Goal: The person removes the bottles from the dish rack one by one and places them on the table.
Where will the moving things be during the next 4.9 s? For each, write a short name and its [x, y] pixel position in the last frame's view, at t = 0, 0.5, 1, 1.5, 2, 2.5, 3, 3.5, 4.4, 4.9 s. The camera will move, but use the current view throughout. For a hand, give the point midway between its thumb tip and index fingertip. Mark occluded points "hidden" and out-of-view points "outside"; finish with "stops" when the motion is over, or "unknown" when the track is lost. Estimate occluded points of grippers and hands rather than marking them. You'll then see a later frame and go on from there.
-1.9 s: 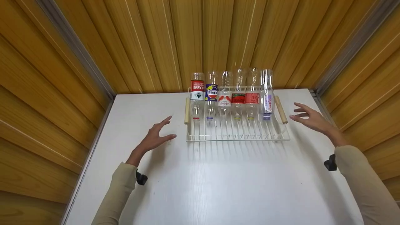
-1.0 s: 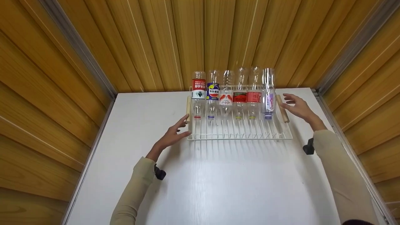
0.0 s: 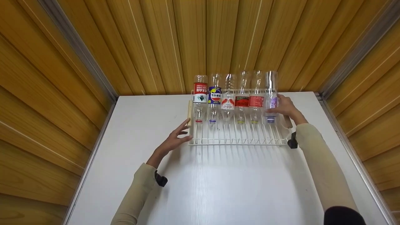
clear Ganten bottle with purple label and cap: [271, 97] [272, 95] [275, 90] [275, 88] [277, 87] [268, 90] [253, 105] [245, 112] [235, 128] [229, 132]
left hand: [194, 129] [194, 129] [194, 129] [194, 129] [194, 129] [194, 129] [194, 129] [194, 128] [205, 128] [216, 133]
right hand: [274, 105] [276, 101] [277, 98] [281, 96] [283, 95] [278, 99] [265, 111] [260, 117] [249, 131] [243, 134]

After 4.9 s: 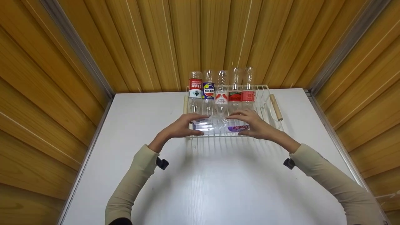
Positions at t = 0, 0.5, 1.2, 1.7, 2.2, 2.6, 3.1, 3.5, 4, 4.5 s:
clear Ganten bottle with purple label and cap: [222, 126] [219, 127] [212, 122] [201, 116] [189, 105] [182, 105] [174, 104] [169, 104] stops
left hand: [210, 127] [209, 129] [198, 127] [191, 124] [183, 122] [180, 123] [176, 122] [174, 120] stops
right hand: [235, 128] [234, 129] [251, 120] [273, 110] [280, 111] [281, 113] stops

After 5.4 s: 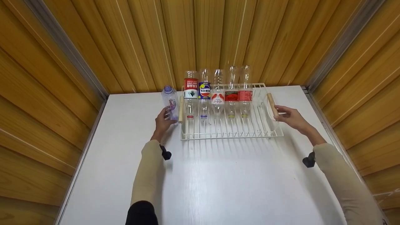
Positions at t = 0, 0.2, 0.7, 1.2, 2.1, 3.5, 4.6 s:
left hand: [176, 116] [177, 115] [174, 114] [169, 120] [187, 123] stops
right hand: [278, 114] [278, 113] [279, 113] [278, 113] [278, 113] [256, 99] [250, 99]

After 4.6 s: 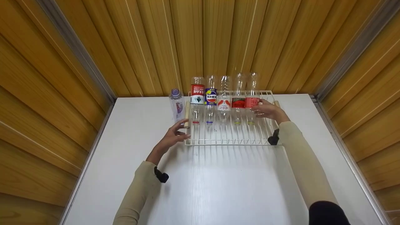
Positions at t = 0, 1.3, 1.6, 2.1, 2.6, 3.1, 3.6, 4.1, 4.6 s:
clear Coca-Cola bottle with red and white label: [252, 99] [260, 89] [258, 86] [248, 97] [241, 115] [240, 119] [234, 123] [231, 124] [231, 126]
left hand: [192, 129] [193, 129] [193, 129] [192, 129] [192, 129] [189, 125] [206, 126] [216, 130] [219, 131]
right hand: [257, 106] [264, 97] [264, 95] [259, 105] [254, 117] [253, 121] [247, 125] stops

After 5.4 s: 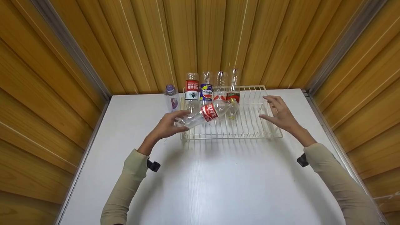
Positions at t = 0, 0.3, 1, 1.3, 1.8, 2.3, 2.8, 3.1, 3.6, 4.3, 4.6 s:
clear Coca-Cola bottle with red and white label: [205, 114] [194, 111] [162, 105] [158, 107] [153, 117] [155, 113] [158, 109] stops
left hand: [193, 123] [184, 121] [169, 121] [164, 121] [161, 126] [162, 122] [164, 118] [165, 117] [167, 117] [158, 126] [163, 129]
right hand: [265, 109] [276, 108] [279, 111] [278, 112] stops

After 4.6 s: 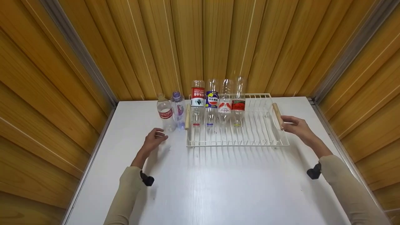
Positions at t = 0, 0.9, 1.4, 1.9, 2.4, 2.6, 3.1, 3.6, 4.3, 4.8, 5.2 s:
clear bottle with dark red and green label: [238, 103] [238, 103] [238, 103] [238, 103] [238, 103] [238, 103] [238, 103] [242, 102] [253, 100] [249, 101] [241, 103]
left hand: [169, 135] [192, 132] stops
right hand: [285, 123] [286, 117] [277, 110] [257, 109] [249, 109] [247, 109] [243, 110] [248, 109] [257, 108] [255, 111] [251, 112]

